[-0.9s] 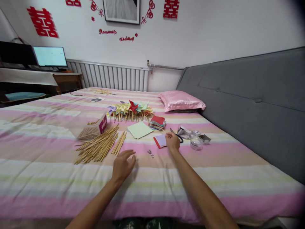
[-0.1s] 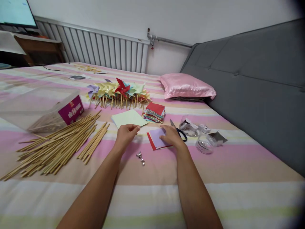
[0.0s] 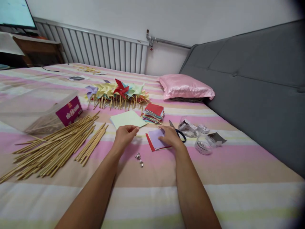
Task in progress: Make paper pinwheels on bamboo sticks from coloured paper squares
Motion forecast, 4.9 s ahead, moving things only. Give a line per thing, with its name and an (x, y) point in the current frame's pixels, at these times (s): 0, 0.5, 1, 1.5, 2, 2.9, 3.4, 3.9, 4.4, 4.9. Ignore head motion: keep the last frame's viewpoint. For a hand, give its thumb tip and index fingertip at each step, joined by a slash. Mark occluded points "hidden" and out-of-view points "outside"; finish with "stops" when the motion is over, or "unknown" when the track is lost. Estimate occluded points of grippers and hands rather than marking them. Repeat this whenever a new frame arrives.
lavender paper square: (157, 139) (158, 140) (153, 129) (147, 133) (145, 131) (157, 122) (144, 132) (135, 127) (148, 118) (140, 131)
left hand: (141, 128)/(140, 130) (140, 128)/(139, 130) (133, 116)/(146, 123) (149, 129)/(149, 130) (146, 126)/(147, 129) (144, 126)/(147, 125) (144, 126)/(144, 122) (135, 123)/(134, 120) (122, 113)/(129, 120) (138, 124)/(137, 120)
right hand: (160, 137)/(159, 126) (162, 134)/(161, 130) (160, 120)/(160, 120) (150, 119)/(150, 118) (148, 122)/(148, 122) (163, 115)/(162, 116) (151, 120)/(152, 114) (145, 136)/(137, 126) (154, 118)/(152, 116) (147, 124)/(147, 117)

